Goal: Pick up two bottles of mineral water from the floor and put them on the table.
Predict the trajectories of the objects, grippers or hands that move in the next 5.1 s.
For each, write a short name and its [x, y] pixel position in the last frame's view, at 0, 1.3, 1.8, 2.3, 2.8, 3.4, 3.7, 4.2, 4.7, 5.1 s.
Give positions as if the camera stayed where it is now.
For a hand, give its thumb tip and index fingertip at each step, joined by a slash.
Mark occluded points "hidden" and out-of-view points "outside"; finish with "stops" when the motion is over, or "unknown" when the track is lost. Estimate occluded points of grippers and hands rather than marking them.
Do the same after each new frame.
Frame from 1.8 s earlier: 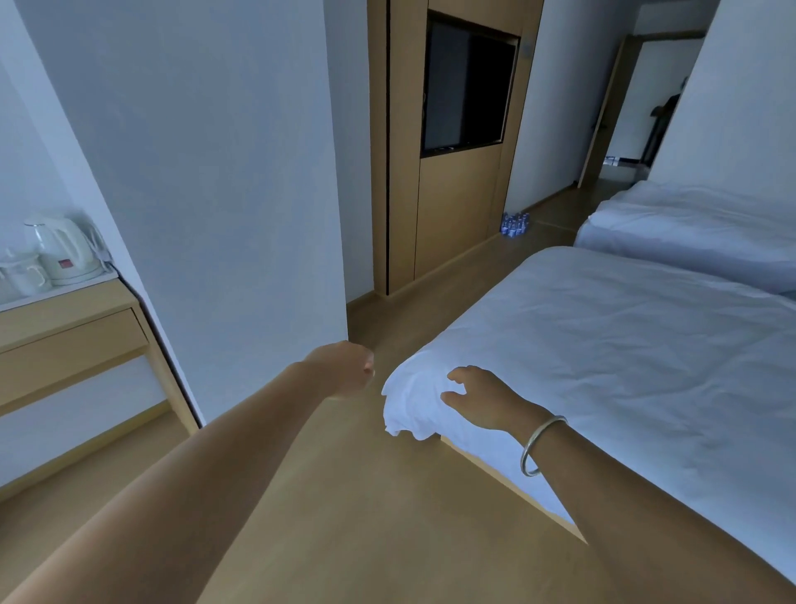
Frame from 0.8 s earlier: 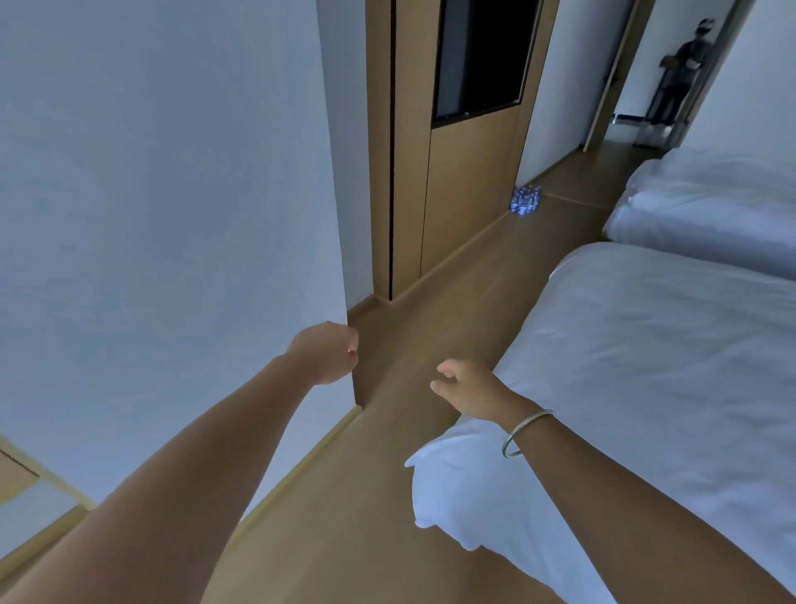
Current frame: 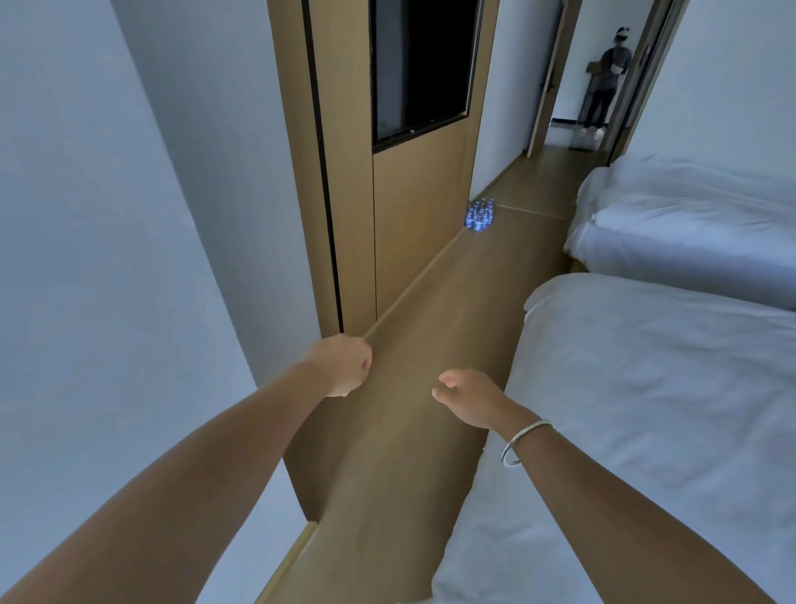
left hand: [358, 353]/[359, 370] [418, 197]/[413, 204] [465, 183]/[454, 187] [479, 176]/[478, 181] [488, 163]/[486, 165] [506, 157]/[505, 158] [514, 151]/[513, 153] [508, 146]/[508, 145] [502, 145]/[500, 147] [503, 150]/[501, 153]
right hand: [433, 387]/[440, 379] [455, 215]/[458, 222] [489, 191]/[489, 196] [507, 184]/[507, 188] [515, 172]/[516, 176] [530, 161]/[531, 165] [539, 153]/[540, 157] [528, 149]/[529, 153] [520, 145]/[520, 150] [521, 144]/[521, 149]

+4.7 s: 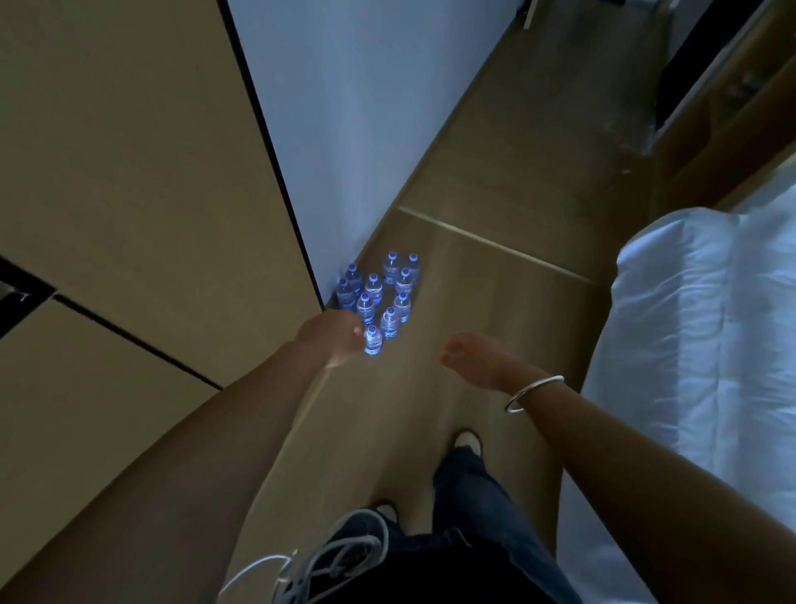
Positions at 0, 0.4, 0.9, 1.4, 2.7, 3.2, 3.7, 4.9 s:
clear water bottle with blue cap: [373, 340] [373, 340] [373, 340] [373, 340] [379, 331] [351, 342] [268, 558] hidden
clear water bottle with blue cap: [389, 323] [389, 323] [389, 323] [389, 323] [401, 317] [374, 314] [288, 457] outside
left hand: [362, 332]/[354, 343] [395, 273]/[387, 283] [383, 292]/[375, 296] [379, 338]/[361, 331] [389, 324]/[371, 326] [364, 334]/[333, 330] [270, 548]/[221, 570] unknown
right hand: [444, 353]/[448, 358] [468, 258]/[470, 267] [431, 271]/[439, 270] [398, 318]/[398, 306] [396, 317]/[396, 307] [373, 317]/[361, 302] [275, 487]/[241, 457] unknown

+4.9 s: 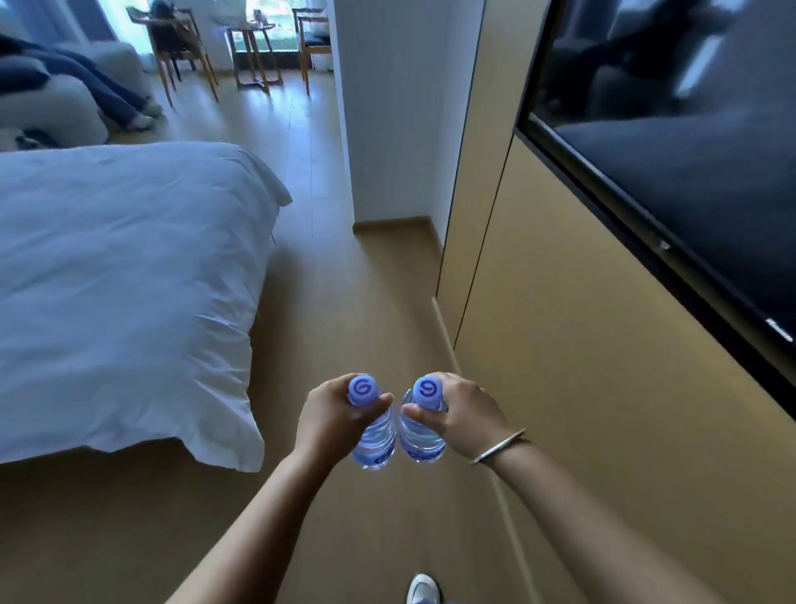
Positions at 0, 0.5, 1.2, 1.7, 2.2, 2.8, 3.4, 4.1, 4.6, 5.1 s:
clear water bottle with blue cap: [372, 427] [345, 308] [272, 203] [281, 153] [278, 110] [254, 76] [265, 54] [274, 32] [274, 15] [297, 4]
clear water bottle with blue cap: [423, 423] [383, 304] [303, 202] [302, 148] [300, 116] [276, 81] [284, 60] [290, 40] [289, 19] [307, 11]
left hand: [387, 396]/[370, 407] [355, 286]/[346, 295] [285, 192]/[277, 199] [291, 147]/[285, 153] [285, 106]/[281, 110] [262, 73]/[258, 79] [270, 52]/[266, 58] [279, 29]/[275, 35] [280, 14]/[277, 19] [303, 2]/[300, 8]
right hand: [400, 403]/[417, 395] [366, 285]/[379, 290] [292, 190]/[301, 193] [292, 137]/[299, 142] [290, 106]/[296, 111] [269, 72]/[275, 77] [278, 50]/[284, 56] [286, 32]/[291, 38] [287, 13]/[289, 14] [306, 3]/[310, 9]

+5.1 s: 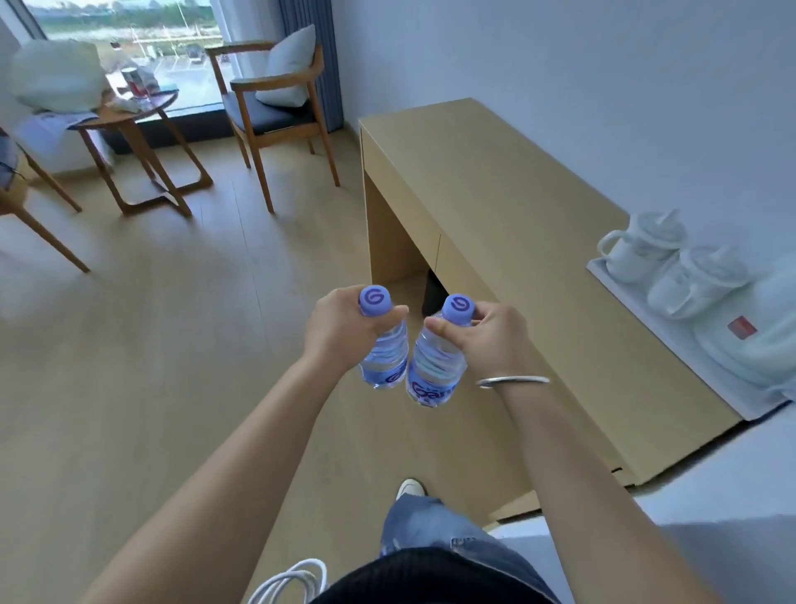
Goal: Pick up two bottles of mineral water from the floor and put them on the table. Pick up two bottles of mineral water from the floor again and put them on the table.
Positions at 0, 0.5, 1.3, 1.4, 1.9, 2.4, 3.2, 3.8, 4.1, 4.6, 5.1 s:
clear water bottle with blue cap: [383, 341] [434, 194] [492, 89] [501, 88] [542, 79] [548, 85] [540, 93] hidden hidden hidden hidden
clear water bottle with blue cap: [439, 355] [483, 213] [525, 115] [534, 111] [562, 105] [567, 105] [560, 107] hidden hidden hidden hidden
left hand: [404, 304]/[381, 317] [455, 173]/[436, 186] [526, 106]/[506, 103] [535, 108]/[514, 101] [575, 104]/[554, 92] [584, 103]/[566, 104] [567, 186]/[575, 193] [426, 420]/[460, 440] [420, 598]/[437, 597] outside unknown
right hand: [425, 317]/[441, 326] [480, 183]/[489, 195] [542, 105]/[551, 125] [551, 102]/[559, 123] [577, 105]/[584, 121] [584, 106]/[593, 114] [566, 196]/[579, 202] [378, 491]/[394, 498] outside outside unknown

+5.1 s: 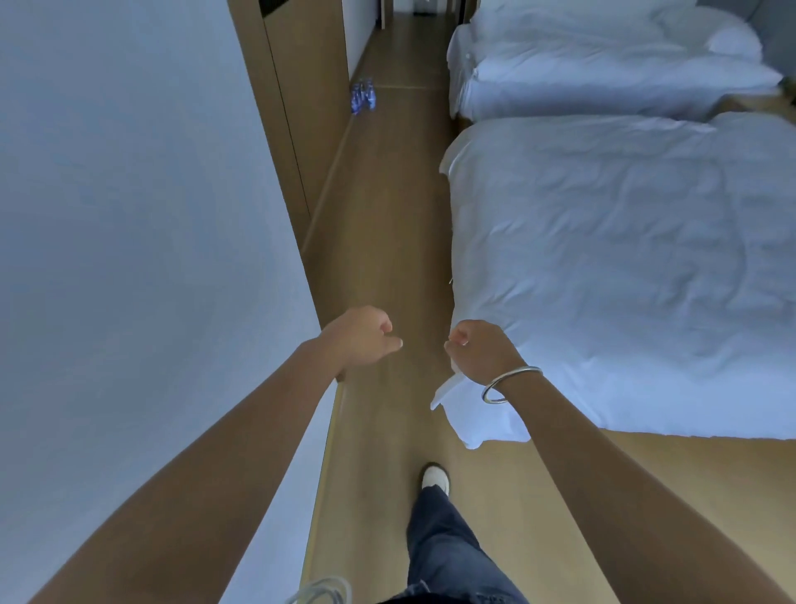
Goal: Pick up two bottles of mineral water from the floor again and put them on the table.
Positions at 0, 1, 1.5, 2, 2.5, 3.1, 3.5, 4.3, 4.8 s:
left hand: [399, 336]/[390, 325] [413, 165]/[405, 168] [384, 113]/[377, 119] [387, 87]/[382, 93] [391, 58]/[387, 64] [370, 29]/[367, 34] [371, 30]/[368, 35] [376, 14]/[374, 19] [367, 12]/[364, 6]
right hand: [453, 339]/[454, 344] [444, 172]/[440, 178] [411, 122]/[411, 129] [411, 89]/[411, 95] [411, 60]/[411, 65] [389, 31]/[390, 36] [385, 27]/[386, 31] [389, 11]/[390, 16] [380, 7]/[381, 11]

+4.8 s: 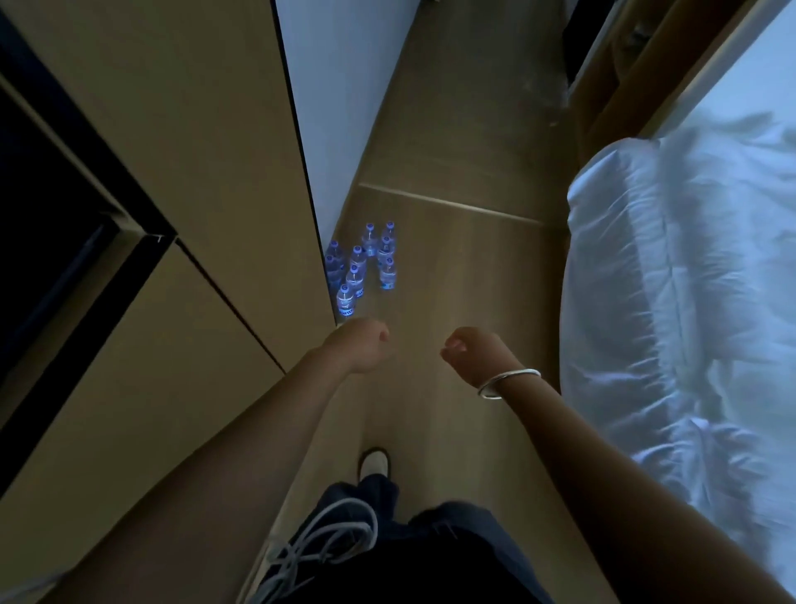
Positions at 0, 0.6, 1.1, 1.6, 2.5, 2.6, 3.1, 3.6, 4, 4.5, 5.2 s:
clear water bottle with blue cap: [346, 300] [346, 300] [346, 300] [346, 300] [363, 292] [367, 291] [370, 281] [379, 359] outside outside hidden
clear water bottle with blue cap: [388, 274] [388, 274] [388, 274] [388, 274] [388, 278] [389, 280] [395, 265] [380, 314] [422, 520] outside hidden
left hand: [386, 345]/[373, 347] [392, 281]/[383, 281] [384, 256]/[378, 260] [358, 299]/[343, 302] [374, 289]/[360, 287] [378, 286]/[362, 285] [382, 268]/[362, 272] [391, 337]/[357, 356] outside outside unknown
right hand: [445, 346]/[446, 347] [440, 268]/[441, 273] [436, 243]/[439, 250] [399, 283]/[402, 284] [384, 273]/[388, 264] [386, 274]/[390, 265] [389, 257]/[390, 248] [391, 314]/[366, 295] [460, 554]/[417, 541] outside unknown

